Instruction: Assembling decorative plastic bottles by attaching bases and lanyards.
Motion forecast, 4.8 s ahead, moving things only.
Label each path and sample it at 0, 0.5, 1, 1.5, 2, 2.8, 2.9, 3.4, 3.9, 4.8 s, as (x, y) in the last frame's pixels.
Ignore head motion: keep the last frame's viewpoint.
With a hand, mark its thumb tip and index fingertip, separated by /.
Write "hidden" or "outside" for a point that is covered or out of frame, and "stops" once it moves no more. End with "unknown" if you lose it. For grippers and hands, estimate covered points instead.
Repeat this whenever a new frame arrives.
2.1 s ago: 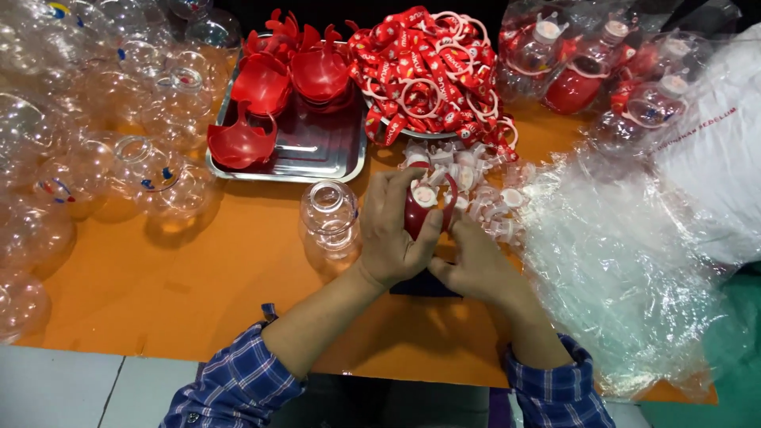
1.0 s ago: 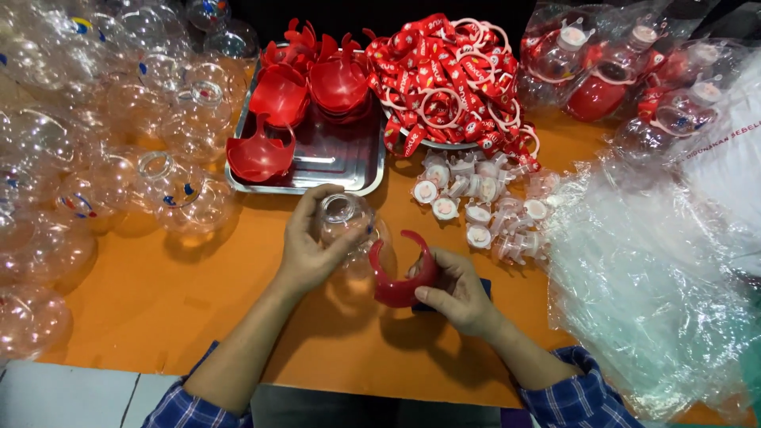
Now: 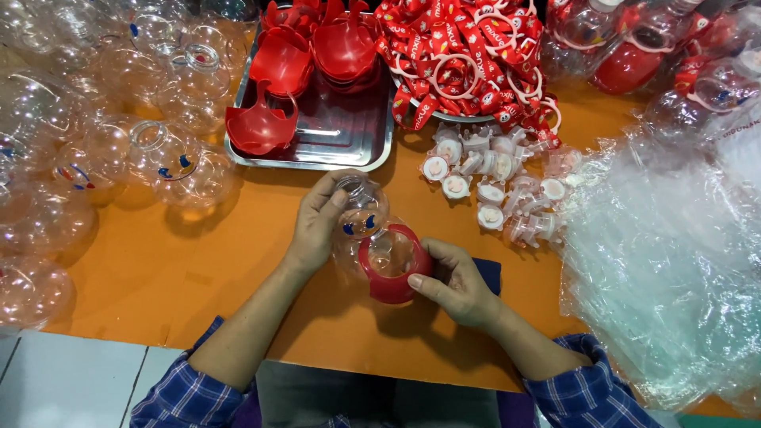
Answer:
clear plastic snowman bottle: (365, 224) (376, 214) (376, 208) (376, 214) (381, 212) (380, 215) (379, 216) (399, 214) (418, 214) (407, 211)
red plastic cape-shaped base: (394, 269) (397, 263) (398, 258) (394, 259) (395, 252) (398, 252) (399, 252) (402, 233) (421, 221) (408, 214)
left hand: (343, 190)/(362, 171) (373, 222)/(361, 168) (375, 220)/(359, 167) (403, 243)/(358, 174) (372, 236)/(363, 166) (367, 242)/(368, 170) (365, 241)/(366, 169) (391, 250)/(377, 171) (408, 264)/(392, 186) (421, 254)/(398, 185)
right hand: (403, 273)/(404, 273) (403, 272)/(406, 269) (402, 262)/(407, 264) (405, 264)/(409, 266) (398, 256)/(403, 258) (406, 247)/(410, 251) (407, 246)/(409, 253) (413, 237)/(424, 216) (417, 236)/(446, 183) (420, 228)/(435, 193)

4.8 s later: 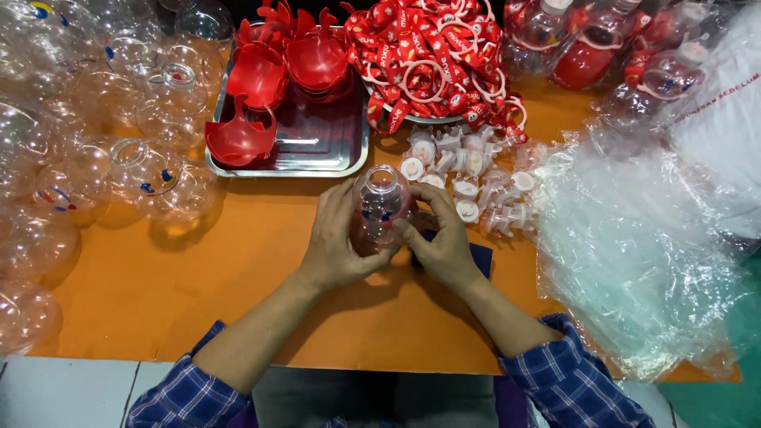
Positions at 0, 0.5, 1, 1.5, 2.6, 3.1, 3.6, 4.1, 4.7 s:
clear plastic snowman bottle: (382, 209) (383, 203) (381, 215) (382, 226) (366, 211) (375, 225) stops
red lanyard with pink ring: (423, 82) (423, 82) (423, 82) (423, 82) (423, 82) (423, 82) (421, 84) outside (507, 61)
left hand: (397, 249)/(370, 184) (406, 239)/(369, 169) (393, 254)/(359, 173) (400, 260)/(365, 195) (378, 265)/(357, 180) (335, 232)/(344, 172) (331, 221)/(342, 182) (320, 210)/(336, 187) (286, 184)/(298, 170)
right hand: (394, 223)/(407, 190) (398, 223)/(411, 184) (393, 242)/(412, 183) (386, 262)/(404, 189) (393, 238)/(397, 186) (431, 130)/(443, 107) (431, 84)/(437, 79) outside outside

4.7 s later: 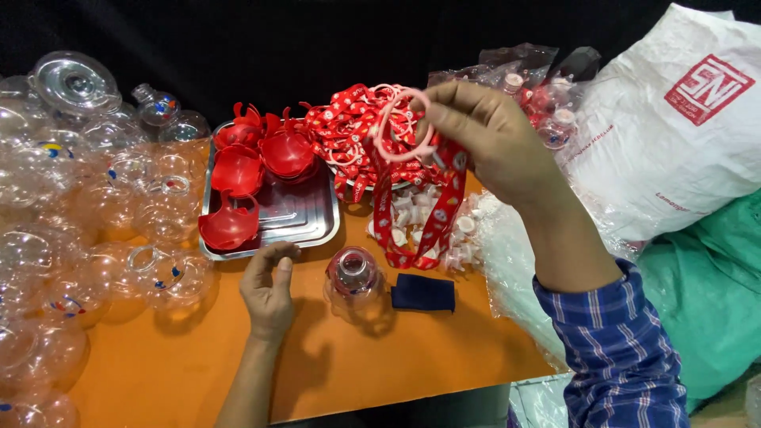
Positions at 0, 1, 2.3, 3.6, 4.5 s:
red lanyard with pink ring: (416, 184) (400, 265) (355, 281) (373, 249) (395, 269)
left hand: (285, 260)/(292, 248) (315, 283)/(314, 301) (271, 226)/(291, 246) (373, 210)/(390, 206) (379, 247)/(380, 238)
right hand: (426, 110)/(412, 114) (483, 187)/(472, 200) (416, 266)/(398, 270) (442, 193)/(381, 168) (389, 248)/(417, 235)

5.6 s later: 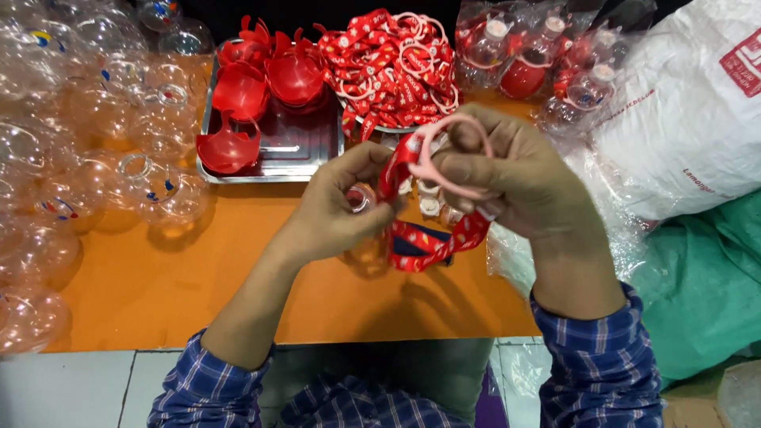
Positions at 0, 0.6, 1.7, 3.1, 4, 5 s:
red lanyard with pink ring: (430, 202) (480, 167) (358, 267) (360, 263) (358, 270) (353, 272)
left hand: (405, 201)/(409, 173) (324, 217)/(314, 206) (353, 223)/(356, 231) (330, 187)/(326, 203) (324, 194)/(322, 209) (323, 210)/(316, 223)
right hand: (446, 172)/(467, 162) (687, 73)/(642, 73) (384, 223)/(384, 229) (371, 186)/(373, 205) (376, 195)/(374, 207) (376, 204)/(383, 220)

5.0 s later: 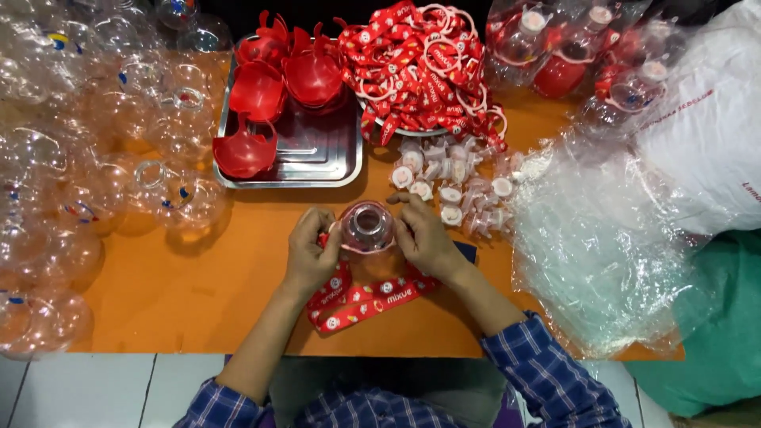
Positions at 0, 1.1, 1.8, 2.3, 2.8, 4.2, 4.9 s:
red plastic cape-shaped base: (366, 221) (366, 221) (370, 237) (371, 229) (362, 216) (367, 227) (376, 227)
left hand: (339, 222)/(332, 235) (340, 221)/(338, 242) (339, 221)/(348, 230) (336, 201)/(344, 211) (331, 190)/(343, 203) (382, 260)/(361, 183) (349, 215)/(348, 236)
right hand: (395, 218)/(402, 234) (410, 202)/(407, 226) (395, 216)/(401, 235) (394, 207)/(394, 231) (384, 222)/(394, 230) (395, 214)/(396, 216) (363, 263)/(379, 197)

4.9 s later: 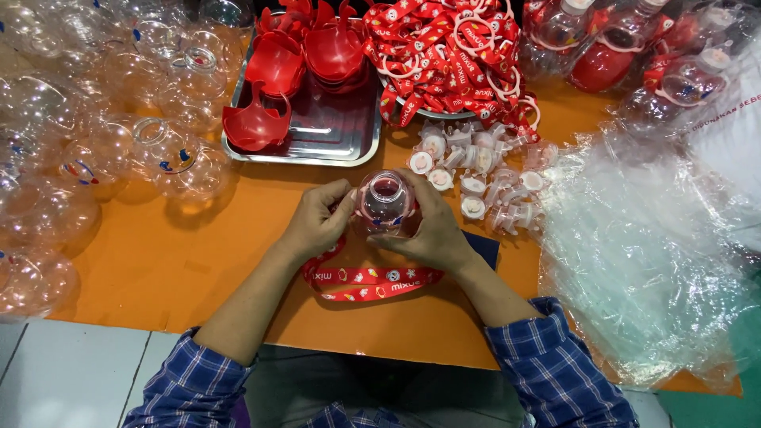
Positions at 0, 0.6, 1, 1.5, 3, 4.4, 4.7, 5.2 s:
clear plastic snowman bottle: (385, 204) (393, 197) (377, 203) (378, 203) (374, 204) (364, 207) stops
red lanyard with pink ring: (371, 273) (371, 276) (374, 282) (388, 279) (369, 278) (355, 279) stops
white bottle cap: hidden hidden hidden hidden (429, 160) (365, 179) (364, 183) (371, 183)
left hand: (356, 191)/(355, 215) (353, 196)/(349, 202) (390, 236)/(372, 164) (401, 238)/(372, 151) (396, 237)/(374, 165) stops
right hand: (368, 244)/(392, 171) (380, 237)/(407, 172) (368, 245)/(395, 174) (441, 168)/(451, 151) (438, 164)/(444, 167) (338, 196)/(383, 159) (355, 197)/(364, 169) (351, 204)/(378, 174)

